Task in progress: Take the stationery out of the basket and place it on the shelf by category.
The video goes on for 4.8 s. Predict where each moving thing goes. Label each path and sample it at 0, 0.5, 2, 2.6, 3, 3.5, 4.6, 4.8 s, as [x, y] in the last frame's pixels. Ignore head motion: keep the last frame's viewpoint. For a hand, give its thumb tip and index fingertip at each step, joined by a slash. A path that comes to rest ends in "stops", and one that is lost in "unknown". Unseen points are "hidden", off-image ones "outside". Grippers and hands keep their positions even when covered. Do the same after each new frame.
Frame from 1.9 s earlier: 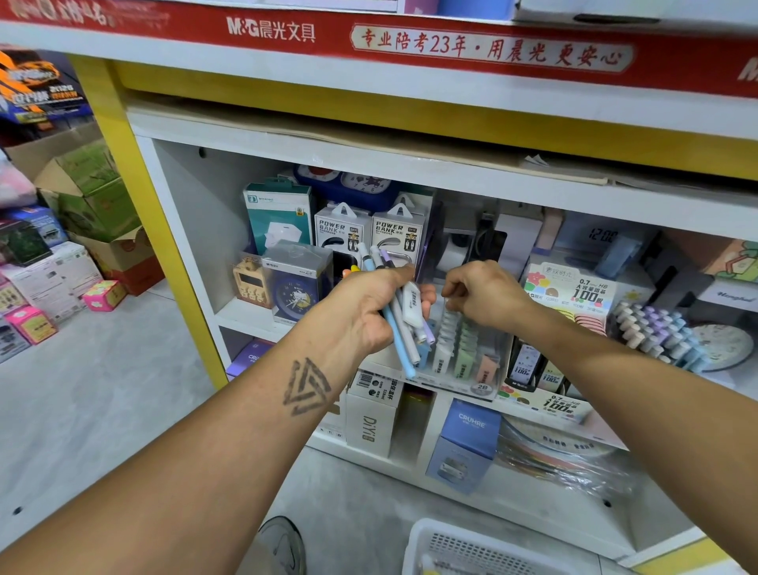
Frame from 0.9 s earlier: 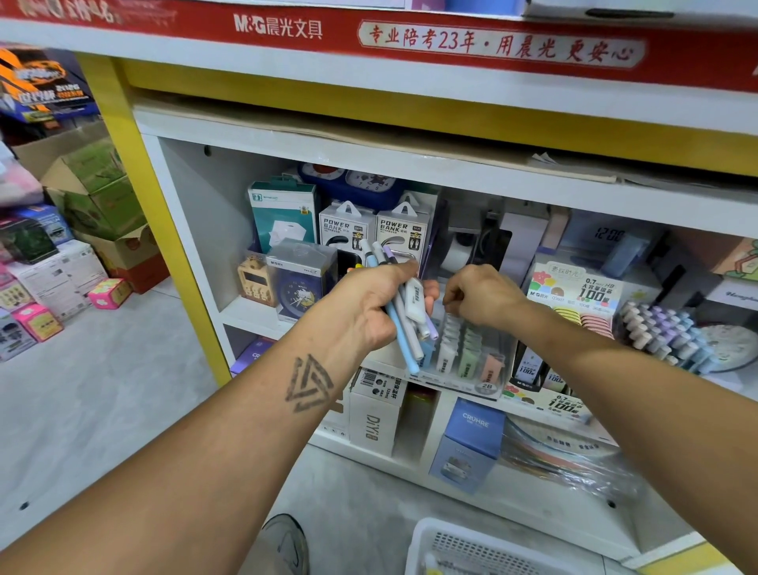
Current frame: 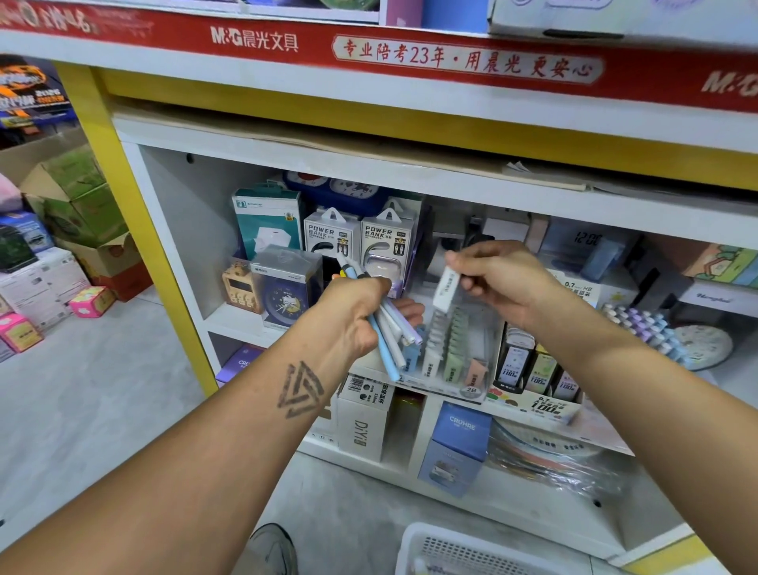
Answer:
bunch of pastel pens: [381, 322] [382, 321] [386, 319] [385, 317] [385, 315] [409, 316] [368, 277] [376, 307]
white eraser: [447, 289] [443, 307] [443, 307] [441, 310] [441, 310] hidden hidden hidden
white eraser: hidden hidden hidden hidden hidden hidden [443, 313] [458, 293]
purple pen: [403, 324] [398, 319] [402, 316] [401, 313] [401, 311] [429, 310] [384, 267] [394, 313]
light blue pen: [377, 332] [374, 331] [379, 328] [378, 328] [378, 326] [401, 325] [365, 284] [375, 314]
left hand: [392, 287]/[404, 298] [393, 287]/[404, 296] [395, 282]/[404, 290] [395, 281]/[404, 290] [395, 279]/[405, 288] [425, 278]/[441, 287] [367, 245]/[375, 245] [400, 269]/[395, 274]
right hand: [447, 267]/[451, 268] [444, 295]/[443, 291] [440, 302]/[441, 299] [432, 302]/[432, 298] [460, 303]/[435, 296] [438, 266]/[436, 280] [464, 332]/[441, 317] [461, 319]/[450, 306]

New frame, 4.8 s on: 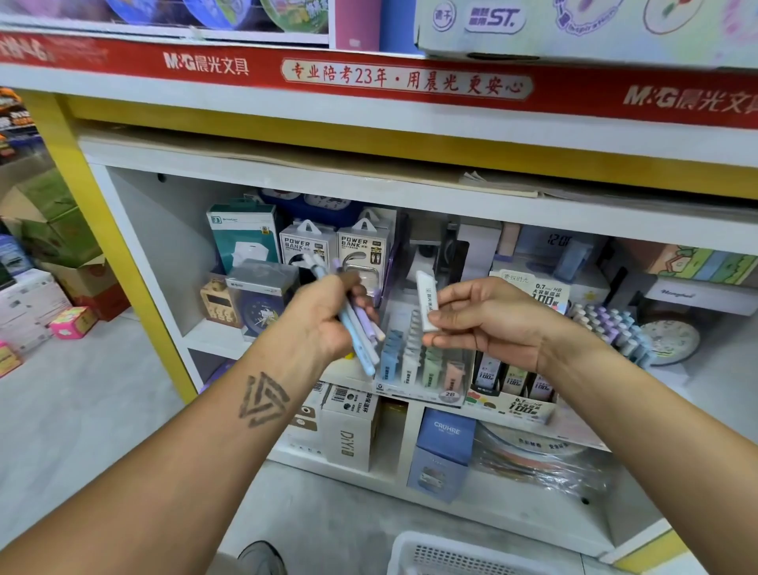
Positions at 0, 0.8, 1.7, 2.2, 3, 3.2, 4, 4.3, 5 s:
bunch of pastel pens: [349, 317] [358, 326] [354, 325] [357, 326] [409, 346] [425, 352] [557, 376] [551, 377] [570, 389]
purple pen: [367, 322] [370, 329] [365, 324] [368, 328] [422, 335] [438, 345] [639, 342] [629, 355] hidden
pale pink pen: hidden hidden hidden hidden hidden hidden [573, 367] [571, 366] [597, 376]
light blue pen: [348, 324] [351, 332] [351, 332] [354, 333] [400, 354] [417, 364] [542, 375] [535, 379] [553, 392]
left hand: [372, 279]/[366, 284] [393, 299]/[392, 297] [383, 302]/[381, 298] [385, 301]/[384, 298] [449, 321]/[453, 320] [474, 323]/[474, 328] [591, 357]/[601, 357] [588, 355]/[594, 355] [619, 375]/[631, 371]
right hand: [431, 326]/[421, 313] [410, 267]/[411, 277] [437, 299]/[424, 296] [429, 304]/[418, 301] [422, 279]/[420, 292] [442, 299]/[438, 297] [651, 307]/[661, 307] [637, 337]/[650, 340] [624, 310]/[614, 312]

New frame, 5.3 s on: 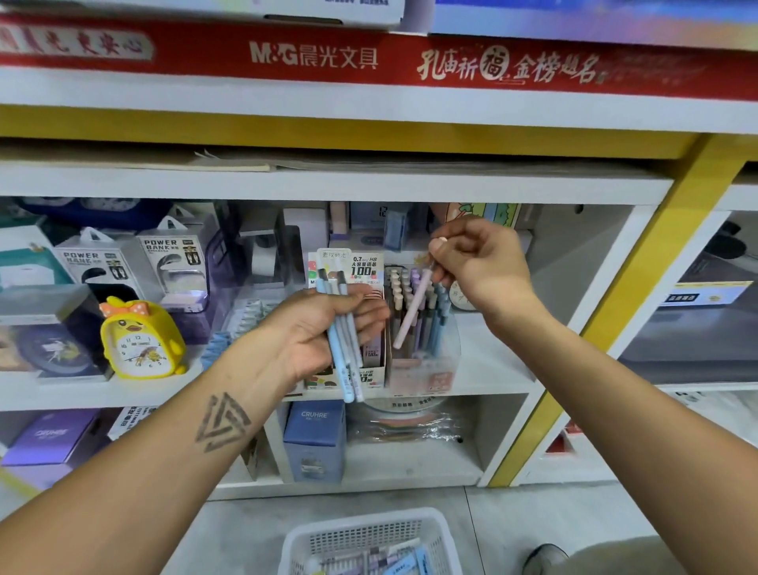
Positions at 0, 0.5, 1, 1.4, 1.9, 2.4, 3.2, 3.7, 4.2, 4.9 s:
bunch of pastel pens: [345, 337] [345, 339] [347, 343] [356, 345] [352, 346] [371, 348] [384, 360] [372, 350] [380, 351] hidden
pale pink pen: [413, 305] [399, 320] [394, 325] hidden hidden hidden hidden hidden hidden hidden
grey pen: [352, 326] [357, 326] [361, 331] [372, 333] [437, 304] [433, 321] hidden hidden hidden hidden
grey pen: hidden [354, 350] [353, 355] [360, 357] [360, 355] [380, 357] [393, 369] [440, 324] [432, 333] hidden
grey pen: hidden hidden hidden hidden hidden hidden [386, 345] [378, 338] [388, 341] [417, 314]
light blue pen: [335, 340] [335, 347] [335, 352] [342, 355] [347, 350] [360, 359] [374, 366] [367, 361] [373, 366] [349, 349]
left hand: [366, 303]/[378, 295] [359, 313]/[369, 309] [365, 320]/[375, 311] [377, 323]/[387, 314] [365, 311]/[378, 310] [383, 324]/[397, 321] [405, 336]/[421, 327] [382, 326]/[396, 319] [393, 333]/[401, 323] [366, 314]/[377, 304]
right hand: [436, 248]/[435, 244] [397, 296]/[395, 294] [389, 310]/[386, 305] [391, 283]/[393, 291] [445, 259]/[449, 252] [431, 299]/[443, 298] [397, 306]/[399, 306] [441, 291]/[437, 292] [429, 321]/[439, 321] [438, 261]/[435, 254]

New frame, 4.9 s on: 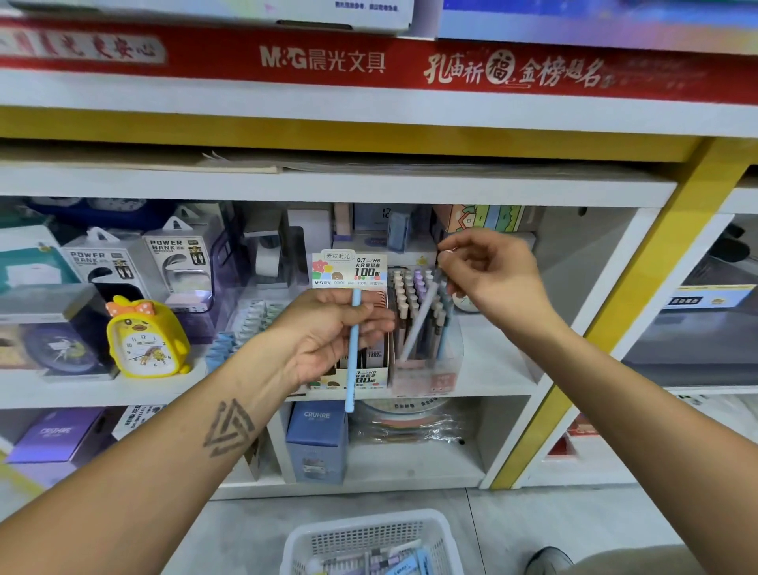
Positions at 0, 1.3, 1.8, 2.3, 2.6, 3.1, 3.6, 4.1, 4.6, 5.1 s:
light blue pen: [353, 350] [410, 318] [451, 330] [447, 336] hidden hidden hidden hidden hidden hidden
bunch of assorted pens: hidden hidden hidden hidden outside outside outside outside outside [347, 571]
light blue eraser: hidden hidden hidden hidden [398, 569] [398, 569] [398, 569] outside outside [397, 556]
left hand: [371, 315]/[381, 305] [405, 298]/[411, 288] [423, 333]/[428, 291] [423, 336]/[427, 293] [392, 349]/[402, 333] outside outside outside outside outside/[359, 574]
right hand: [442, 262]/[439, 255] [449, 266]/[444, 267] [457, 297]/[456, 301] [447, 313]/[456, 315] [430, 327]/[440, 338] outside/[422, 561] outside/[411, 552] outside/[387, 570] outside [403, 561]/[404, 554]

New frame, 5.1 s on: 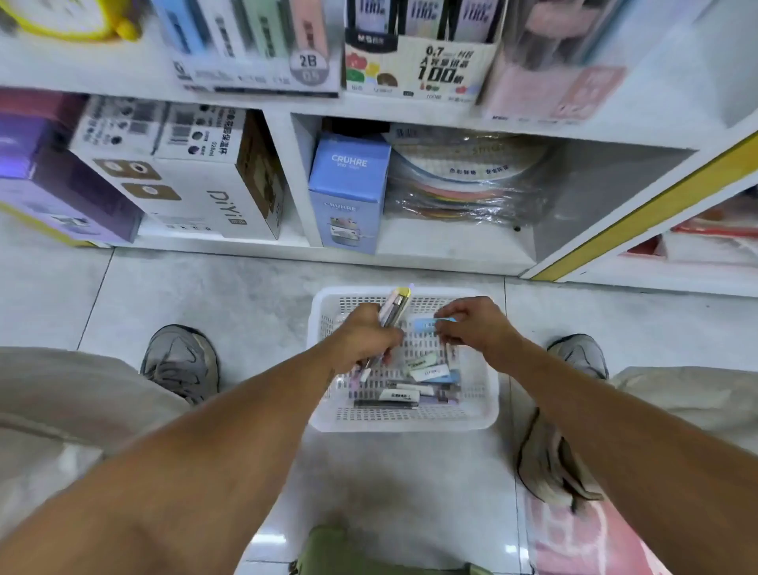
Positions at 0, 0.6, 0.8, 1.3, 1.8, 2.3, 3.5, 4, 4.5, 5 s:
bunch of assorted pens: [384, 330] outside outside outside outside outside outside outside outside outside
light blue eraser: [431, 324] outside outside outside outside outside hidden hidden hidden hidden
light blue eraser: hidden [313, 41] outside outside outside outside outside outside outside hidden
purple pen: hidden [273, 123] outside outside outside outside outside outside outside outside
left hand: [395, 337]/[391, 333] [381, 29]/[365, 21] outside outside outside outside outside outside outside outside
right hand: [439, 328]/[439, 322] outside outside outside outside outside outside outside outside outside

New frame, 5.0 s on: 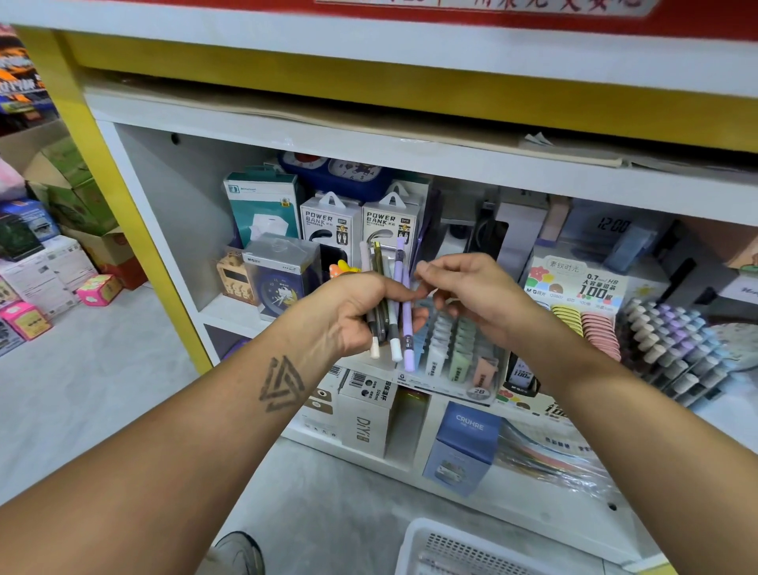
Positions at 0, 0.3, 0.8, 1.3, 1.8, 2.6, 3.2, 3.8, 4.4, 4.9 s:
bunch of assorted pens: [387, 308] [394, 298] [448, 317] [571, 353] [611, 370] [628, 375] [602, 375] [580, 373] [582, 377] [515, 348]
purple pen: [407, 322] [422, 323] [544, 282] [725, 348] [702, 383] hidden hidden hidden hidden hidden
purple pen: hidden hidden [462, 295] [598, 333] [645, 350] [662, 363] [732, 367] [707, 385] [696, 387] hidden
white eraser: hidden hidden hidden hidden hidden [691, 369] [647, 361] [625, 362] [630, 358] [582, 326]
left hand: [415, 304]/[424, 299] [418, 289]/[427, 286] [480, 312]/[484, 304] [608, 358]/[619, 353] [649, 375]/[659, 378] [682, 390]/[692, 387] [647, 377]/[656, 382] [620, 376]/[627, 370] [627, 375]/[633, 373] [555, 336]/[565, 346]
right hand: [418, 269]/[414, 281] [422, 323]/[422, 310] [585, 252]/[583, 254] [743, 289]/[748, 277] [695, 356]/[724, 350] [689, 310]/[677, 311] outside [704, 359]/[728, 359] [689, 343]/[687, 357] [612, 303]/[608, 304]

